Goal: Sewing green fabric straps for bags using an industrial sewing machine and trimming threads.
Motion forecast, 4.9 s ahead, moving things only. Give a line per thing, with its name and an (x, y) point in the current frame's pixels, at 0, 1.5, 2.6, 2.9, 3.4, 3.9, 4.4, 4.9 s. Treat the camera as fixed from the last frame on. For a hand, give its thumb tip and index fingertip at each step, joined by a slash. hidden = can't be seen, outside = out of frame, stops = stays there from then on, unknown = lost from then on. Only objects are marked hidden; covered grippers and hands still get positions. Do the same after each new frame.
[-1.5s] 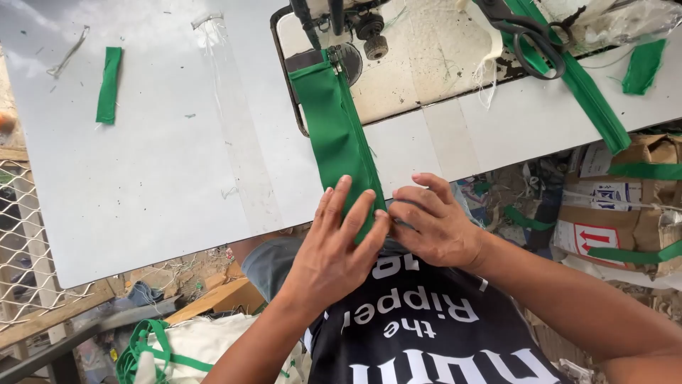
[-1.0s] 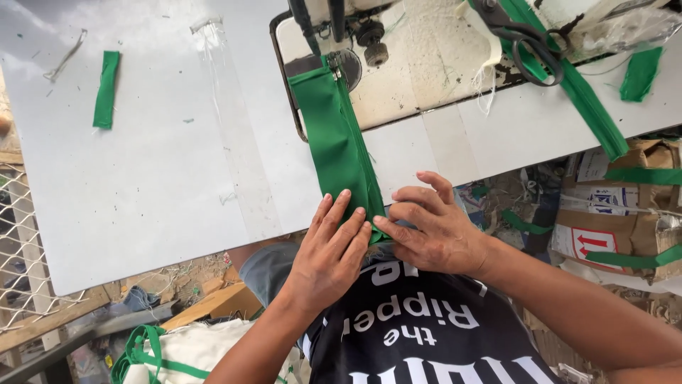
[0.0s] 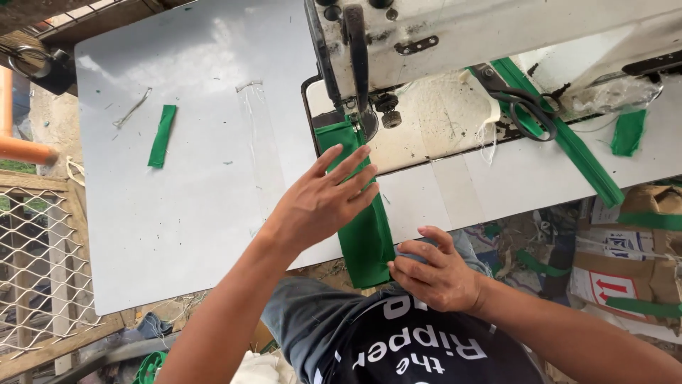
green fabric panel with strap tail: (355, 203) (358, 201) (356, 203) (355, 203) (357, 202) (357, 202) (353, 187) (353, 188)
left hand: (356, 191)/(372, 188) (363, 185)/(354, 203) (371, 192)/(352, 173) (368, 191)/(356, 168) (367, 190)/(358, 167) (368, 190)/(358, 168) (365, 169)/(357, 148) (362, 179)/(361, 170)
right hand: (391, 266)/(393, 272) (393, 272)/(395, 279) (396, 270)/(400, 279) (394, 272)/(402, 281) (395, 274)/(407, 281) (398, 272)/(403, 277) (391, 252)/(391, 250) (394, 255)/(393, 251)

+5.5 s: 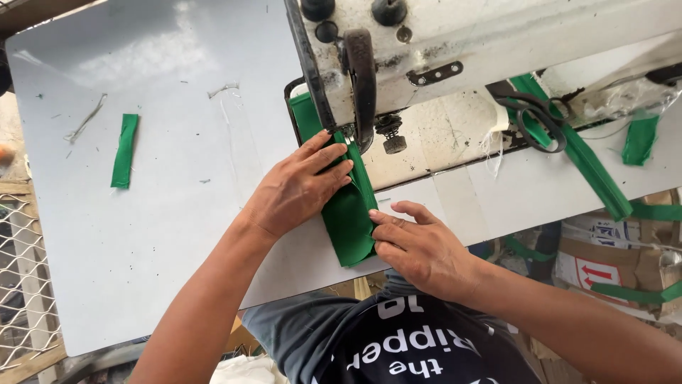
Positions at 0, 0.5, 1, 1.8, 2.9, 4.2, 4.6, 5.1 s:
green fabric panel with strap tail: (336, 179) (336, 183) (335, 179) (328, 153) (319, 126) stops
left hand: (347, 174)/(352, 164) (339, 198)/(358, 189) (335, 199)/(360, 187) (344, 195)/(354, 184) (341, 188)/(356, 171) (346, 186)/(353, 183) (346, 195)/(354, 191) (342, 199)/(338, 202)
right hand: (377, 247)/(379, 249) (379, 253)/(379, 250) (377, 248)/(379, 248) (370, 223)/(368, 220) (357, 195)/(361, 193) (370, 198)/(369, 197) (369, 199)/(376, 200) (364, 203)/(377, 200)

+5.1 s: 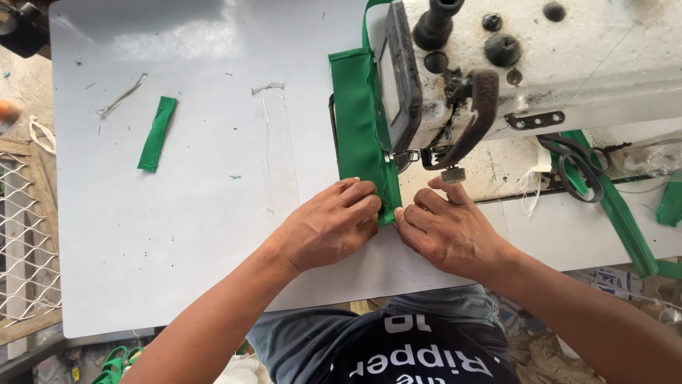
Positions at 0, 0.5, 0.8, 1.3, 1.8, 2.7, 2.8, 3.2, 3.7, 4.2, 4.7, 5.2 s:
green fabric panel with strap tail: (361, 139) (359, 137) (360, 136) (362, 135) (362, 137) (356, 116) (354, 114) (358, 117) (356, 115) stops
left hand: (373, 216)/(368, 219) (373, 222)/(363, 226) (368, 223)/(364, 225) (379, 215)/(376, 213) (385, 212)/(387, 208) (380, 192)/(382, 189) (378, 189)/(382, 185) (373, 184)/(376, 177) (379, 187)/(375, 175) (376, 190)/(374, 172) (374, 192)/(380, 176) (381, 189)/(376, 180)
right hand: (395, 224)/(408, 223) (395, 225)/(397, 221) (396, 224)/(392, 219) (398, 224)/(397, 219) (401, 224)/(398, 218) (396, 202)/(392, 196) (397, 206)/(394, 195) (395, 218)/(400, 199) (393, 227)/(394, 201) (392, 235)/(392, 202) (392, 239)/(393, 203) (391, 241)/(392, 203)

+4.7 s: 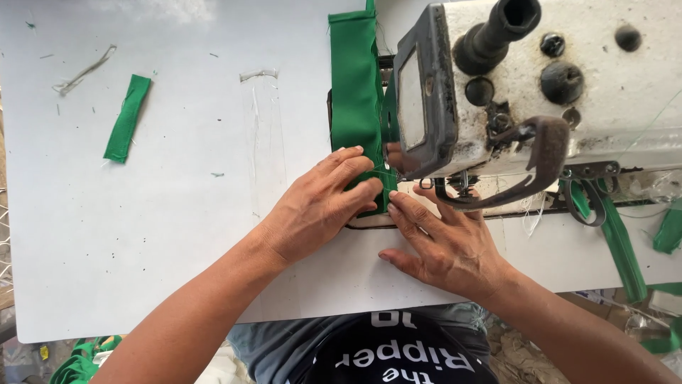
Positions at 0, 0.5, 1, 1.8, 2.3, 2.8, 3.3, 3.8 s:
left hand: (372, 201)/(380, 186) (381, 200)/(375, 189) (385, 205)/(376, 188) (375, 195)/(371, 181) (375, 186)/(371, 173) (374, 179)/(368, 164) (370, 177)/(364, 159) (353, 175)/(366, 196)
right hand: (387, 252)/(391, 214) (386, 254)/(390, 214) (382, 253)/(389, 213) (376, 240)/(390, 201) (372, 236)/(390, 196) (372, 230)/(388, 187) (372, 242)/(388, 190) (374, 245)/(387, 190)

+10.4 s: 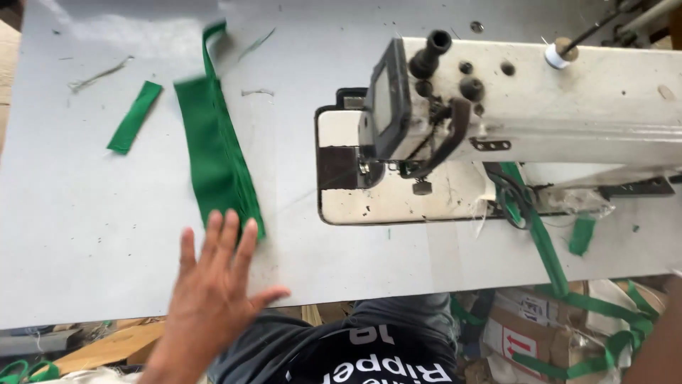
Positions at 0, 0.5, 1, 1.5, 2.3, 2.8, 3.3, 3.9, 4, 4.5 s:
green fabric panel with strap tail: (217, 158) (219, 215) (204, 242) (202, 238) (216, 245) (162, 258) (169, 269) (169, 269) (172, 264) (199, 248)
large black scissors: (510, 192) (509, 179) (480, 177) (397, 277) (267, 190) (411, 218) (451, 203) (494, 186) (504, 195) (504, 195)
left hand: (286, 284)/(252, 221) (285, 295)/(261, 268) (267, 288)/(264, 282) (261, 286)/(261, 282) (193, 213)/(170, 194) (157, 239)/(142, 230) outside (268, 332)/(260, 297) (260, 320)/(248, 317) (255, 314)/(252, 312)

